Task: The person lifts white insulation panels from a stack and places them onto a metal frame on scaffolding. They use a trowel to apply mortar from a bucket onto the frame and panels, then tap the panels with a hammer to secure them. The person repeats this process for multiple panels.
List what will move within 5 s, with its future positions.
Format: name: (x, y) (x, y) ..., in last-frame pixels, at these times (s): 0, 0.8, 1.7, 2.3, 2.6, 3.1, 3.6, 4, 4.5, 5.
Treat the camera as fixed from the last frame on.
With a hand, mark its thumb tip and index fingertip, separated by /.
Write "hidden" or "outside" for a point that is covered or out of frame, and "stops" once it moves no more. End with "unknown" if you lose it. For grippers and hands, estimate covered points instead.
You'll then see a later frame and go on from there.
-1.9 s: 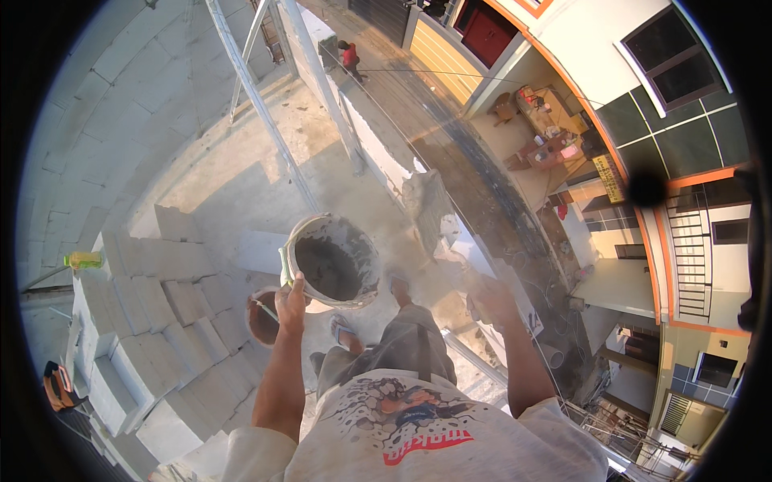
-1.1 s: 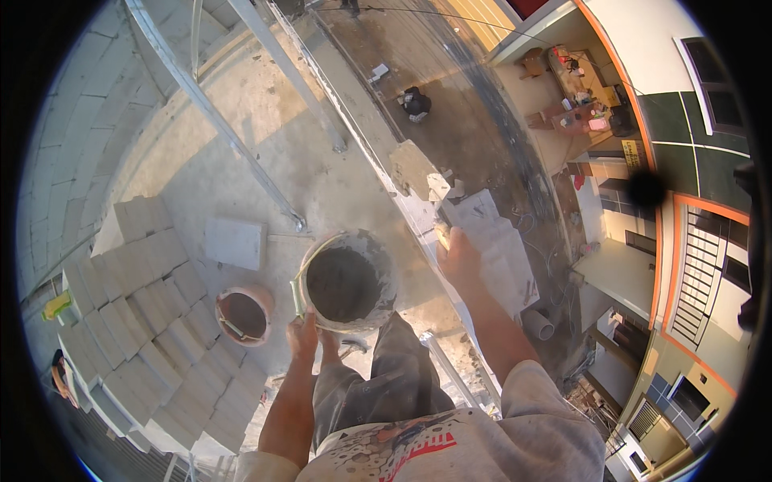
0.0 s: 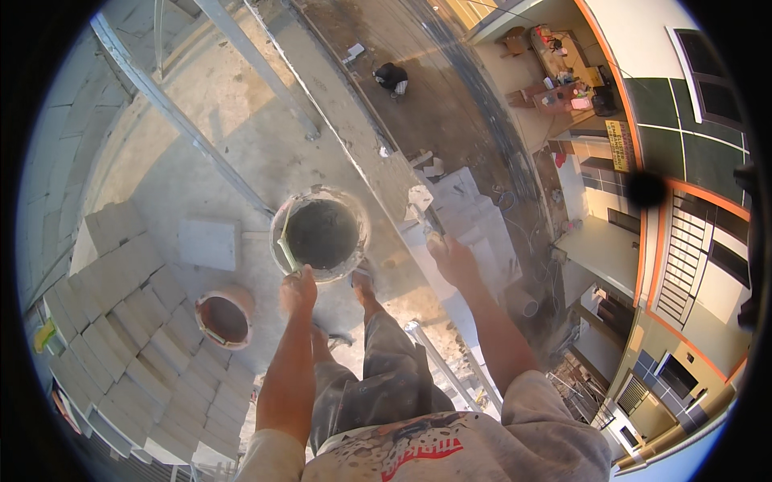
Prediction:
steel trowel: (425, 211) (427, 190) (346, 272) (293, 268) stops
long white block: (162, 438) (162, 438) (162, 438) (162, 438) (162, 438) (162, 438) (162, 438) (158, 436) (163, 459) (154, 464)
left hand: (304, 271)/(305, 283) (309, 272)/(308, 283) (269, 394)/(282, 401) (276, 447)/(279, 443) (263, 444)/(269, 441) (230, 462)/(234, 459) (215, 477)/(220, 470) (160, 452)/(158, 442) (144, 464)/(148, 454) (157, 456)/(159, 451)
right hand: (430, 246)/(442, 244) (442, 225)/(453, 225) (360, 299)/(374, 299) (308, 217)/(309, 219) (251, 301)/(250, 286) (197, 369)/(201, 358) (175, 387)/(184, 373) (168, 422)/(168, 410) (167, 448)/(170, 433) (165, 464)/(140, 452)

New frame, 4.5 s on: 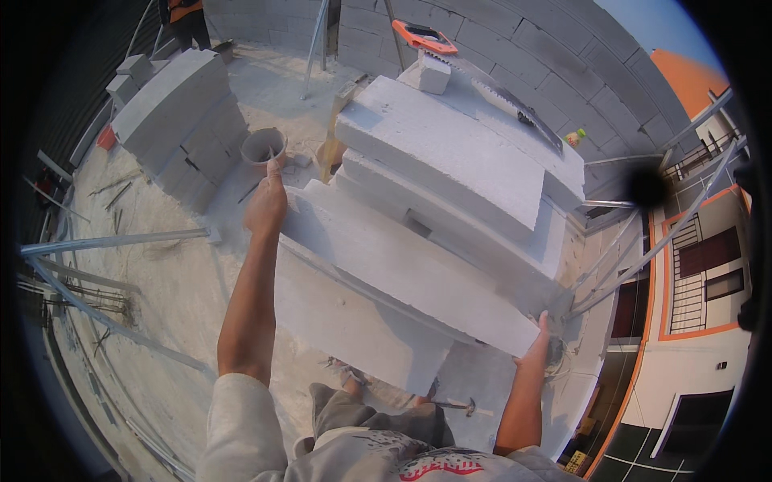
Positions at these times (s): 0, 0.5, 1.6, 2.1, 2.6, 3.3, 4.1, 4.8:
long white block: (404, 271) (424, 253) (473, 386) (522, 445) (544, 445) (598, 411) (648, 342) (619, 312)
left hand: (272, 169)/(273, 186) (272, 214)/(260, 216) (333, 387)/(332, 389) (462, 363)/(446, 366) (529, 341)/(518, 337) (597, 299)/(588, 297) (600, 326)/(594, 330) (602, 315)/(600, 315)
right hand: (544, 314)/(519, 310) (420, 280)/(443, 225) (456, 402)/(471, 364) (504, 477)/(531, 465) (523, 471)/(533, 476) (585, 437)/(594, 440) (650, 360)/(657, 359) (627, 319)/(633, 319)

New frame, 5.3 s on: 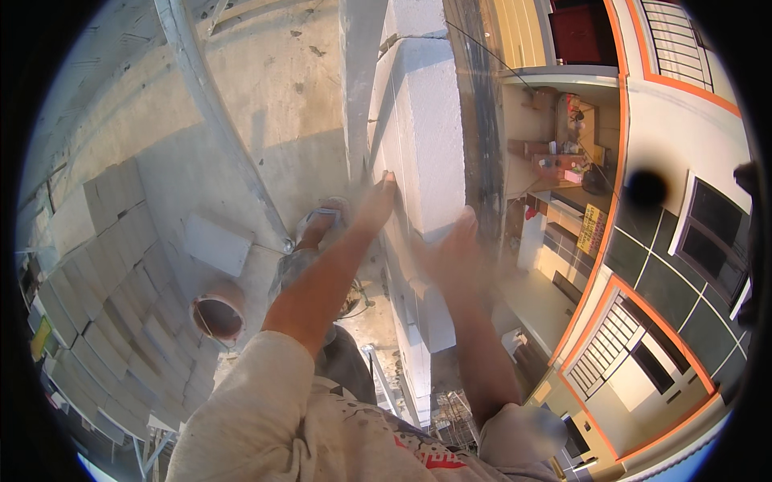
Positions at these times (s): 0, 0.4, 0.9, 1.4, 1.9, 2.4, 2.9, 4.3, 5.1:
long white block: (425, 187) (432, 182) (413, 178) (409, 172) (402, 179) (403, 189) (415, 190) (360, 222) (415, 312)
left hand: (390, 175)/(386, 173) (392, 174)/(392, 177) (389, 173)/(389, 175) (387, 175)/(394, 175) (378, 160)/(387, 161) (423, 151)/(386, 136) (422, 145)/(390, 133) (403, 115)/(379, 101) (293, 137)/(252, 90)
right hand: (416, 236)/(461, 214) (415, 235)/(462, 211) (410, 230)/(461, 208) (402, 231)/(457, 205) (443, 268)/(454, 251) (446, 332)/(447, 329) (391, 365)/(411, 353) (398, 285)/(423, 285) (293, 343)/(292, 344)

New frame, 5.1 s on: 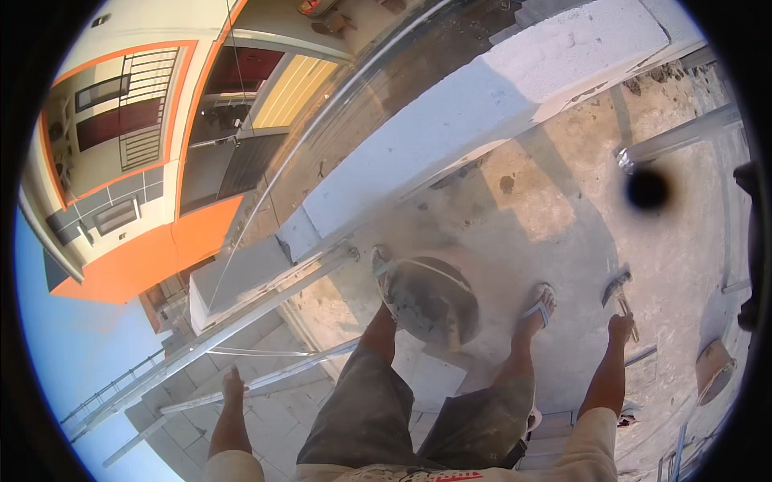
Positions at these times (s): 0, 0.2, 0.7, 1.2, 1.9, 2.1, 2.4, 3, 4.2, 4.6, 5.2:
long white block: (416, 157) (416, 157) (416, 157) (298, 282) (333, 298) (333, 300) (333, 300) (338, 297) (346, 289) (357, 271) (364, 257)
claw hammer: (624, 301) (620, 303) (599, 331) (537, 335) (362, 294) (345, 300) (368, 332) (350, 333) (322, 330) (333, 383) (229, 324)
left hand: (231, 365)/(235, 374) (248, 384)/(245, 392) (170, 325)/(164, 325) (187, 294)/(192, 290) (203, 312)/(209, 310) (204, 313)/(209, 309) (203, 313)/(208, 310) (204, 313)/(209, 310) (207, 312)/(208, 307) (215, 308)/(216, 294) (222, 306)/(222, 294)
right hand: (609, 312)/(617, 310) (613, 301)/(620, 297) (598, 313)/(597, 321) (528, 346)/(528, 360) (360, 310)/(367, 326) (342, 314)/(352, 331) (367, 335)/(368, 347) (356, 340)/(348, 351) (323, 319)/(322, 346) (319, 398)/(354, 418) (222, 345)/(243, 342)

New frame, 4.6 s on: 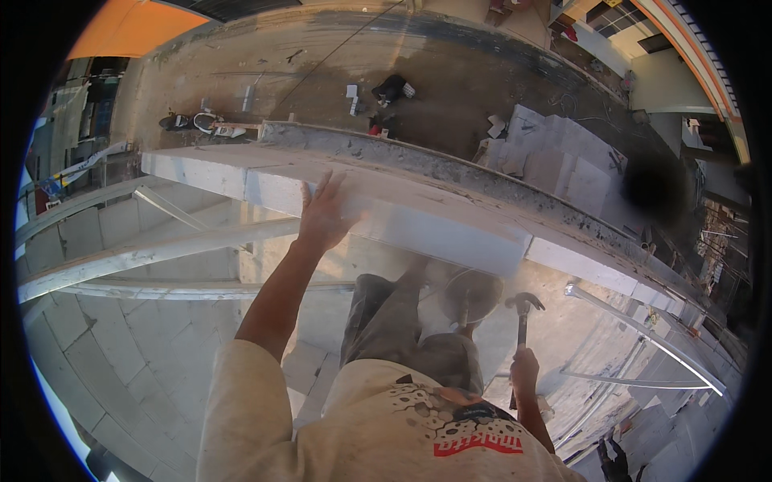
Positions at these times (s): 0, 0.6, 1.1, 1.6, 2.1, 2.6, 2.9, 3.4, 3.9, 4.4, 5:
claw hammer: (522, 337) (446, 264) (530, 356) (502, 295) (493, 294) (518, 299) (511, 331) (425, 272) (412, 263) (524, 347) (509, 335)
left hand: (368, 214)/(356, 189) (370, 213)/(358, 191) (352, 213)/(347, 191) (350, 215)/(345, 192) (352, 214)/(347, 193) (352, 214)/(348, 192) (355, 213)/(350, 190) (357, 214)/(351, 190) (362, 213)/(353, 189) (350, 211)/(346, 190) (355, 212)/(350, 190)
right hand: (520, 345)/(517, 356) (456, 294)/(465, 295) (522, 359)/(518, 368) (492, 307)/(495, 315) (490, 302)/(491, 312) (506, 302)/(508, 313) (497, 348)/(500, 355) (444, 303)/(453, 296) (434, 295)/(444, 288) (516, 350)/(510, 360) (494, 355)/(499, 361)

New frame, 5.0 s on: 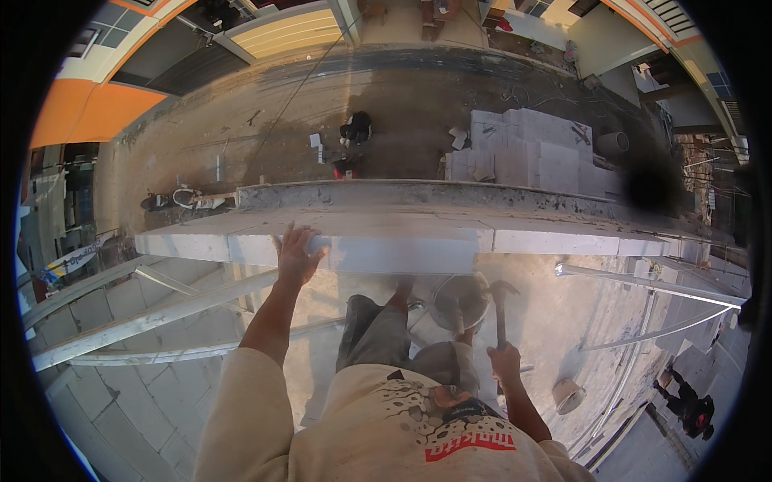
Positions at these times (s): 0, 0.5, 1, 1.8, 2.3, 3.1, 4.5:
mortar bucket with pale handle: (462, 302) (462, 302) (462, 302) (462, 302) (453, 296) (485, 342) (582, 431)
steel trowel: (460, 317) (460, 317) (460, 317) (460, 317) (460, 317) (497, 313) (552, 371)
long white block: (356, 253) (356, 251) (375, 239) (364, 225) stops
claw hammer: (501, 328) (397, 282) (520, 367) (550, 333) (550, 333) hidden hidden
left hand: (325, 252)/(316, 234) (326, 254)/(316, 237) (309, 236)/(296, 216) (443, 348)/(425, 343) (432, 303)/(409, 299) (470, 365)/(462, 366) (576, 449)/(564, 447)
right hand: (487, 349)/(494, 353) (413, 309)/(418, 300) (512, 388)/(513, 390) (551, 384)/(552, 382) (572, 389)/(572, 389) (517, 346)/(518, 335) (594, 418)/(591, 408)

